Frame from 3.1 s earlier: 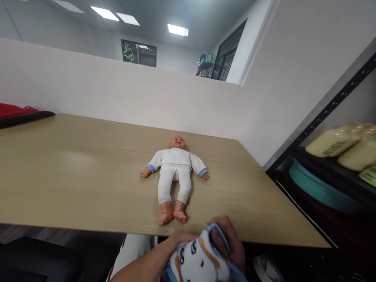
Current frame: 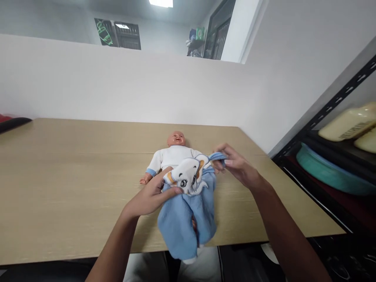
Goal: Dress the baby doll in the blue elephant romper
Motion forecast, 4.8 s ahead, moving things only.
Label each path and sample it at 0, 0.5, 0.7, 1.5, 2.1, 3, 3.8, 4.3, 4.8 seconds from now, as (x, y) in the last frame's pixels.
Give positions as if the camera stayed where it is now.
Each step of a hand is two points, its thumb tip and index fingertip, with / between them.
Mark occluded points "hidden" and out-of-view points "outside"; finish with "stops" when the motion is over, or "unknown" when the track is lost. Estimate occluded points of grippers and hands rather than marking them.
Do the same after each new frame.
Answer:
blue elephant romper: (187, 204) (188, 209) (191, 212) (192, 226) (184, 241) (178, 241) (179, 226) (180, 206) (178, 209)
left hand: (183, 190)/(184, 183) (181, 219)/(180, 204) (178, 194)/(185, 186) (177, 216)/(184, 213) (173, 235)/(176, 221) (165, 236)/(167, 229) (164, 213)/(162, 212) (161, 201)/(163, 198) (157, 199)/(157, 193)
right hand: (221, 164)/(214, 158) (193, 189)/(186, 180) (191, 199)/(179, 183) (198, 237)/(181, 219) (183, 237)/(182, 236) (178, 233)/(174, 220) (180, 217)/(178, 207) (178, 196)/(174, 192) unknown

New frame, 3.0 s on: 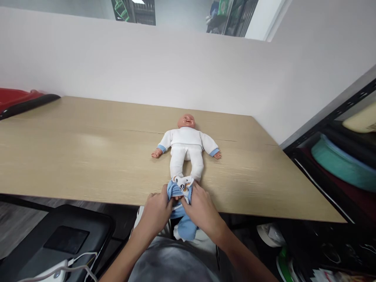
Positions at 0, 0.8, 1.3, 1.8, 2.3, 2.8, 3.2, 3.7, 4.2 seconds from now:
blue elephant romper: (182, 202) (184, 190) (186, 175) (184, 177) (184, 185) (188, 190) (192, 189) (190, 185) (191, 180)
left hand: (171, 197)/(173, 193) (172, 178)/(170, 178) (170, 169)/(171, 167) (167, 166)/(167, 163) (160, 163)/(163, 153) (192, 184)/(194, 174) (195, 171)/(197, 168) (195, 174)/(197, 175) (194, 172)/(192, 177)
right hand: (183, 195)/(180, 186) (186, 184)/(184, 177) (185, 167)/(182, 164) unknown

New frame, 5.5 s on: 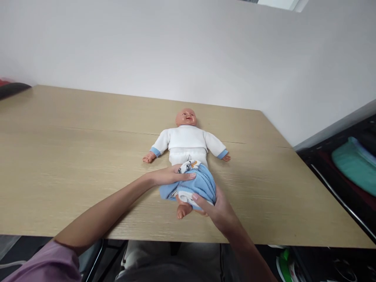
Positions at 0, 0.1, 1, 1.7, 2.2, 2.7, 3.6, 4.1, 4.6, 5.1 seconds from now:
blue elephant romper: (193, 185) (193, 184) (206, 204) (206, 200) (201, 187) (195, 174) (187, 171) (187, 163) (187, 162) (188, 159)
left hand: (196, 180)/(198, 180) (196, 191)/(200, 185) (197, 200)/(199, 188) (199, 198)/(205, 182) (198, 198)/(198, 187) (200, 178)/(202, 169) unknown
right hand: (193, 195)/(196, 179) (195, 190)/(199, 177) (212, 212)/(213, 201) (209, 207)/(207, 198) (213, 192)/(213, 185) (211, 178)/(207, 166) (204, 154)/(202, 155) (200, 144)/(200, 146) (198, 143)/(200, 145) (204, 142)/(207, 145)

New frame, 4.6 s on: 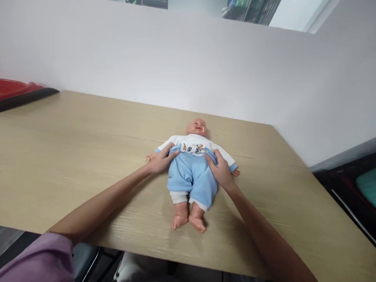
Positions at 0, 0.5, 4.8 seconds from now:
blue elephant romper: (192, 173) (194, 170) (198, 181)
right hand: (205, 155)/(207, 157) (211, 155)/(214, 158) (224, 160)/(222, 162)

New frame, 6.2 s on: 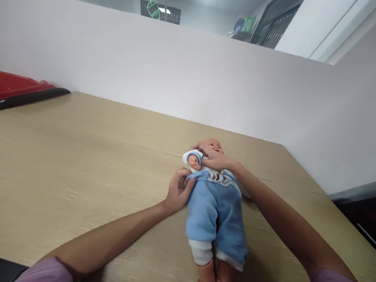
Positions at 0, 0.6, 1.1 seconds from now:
blue elephant romper: (215, 208) (210, 206) (207, 206)
left hand: (193, 178)/(192, 178) (188, 157)/(184, 160) (188, 177)/(182, 166)
right hand: (198, 160)/(189, 153) (191, 159)/(188, 165) (195, 158)/(195, 157)

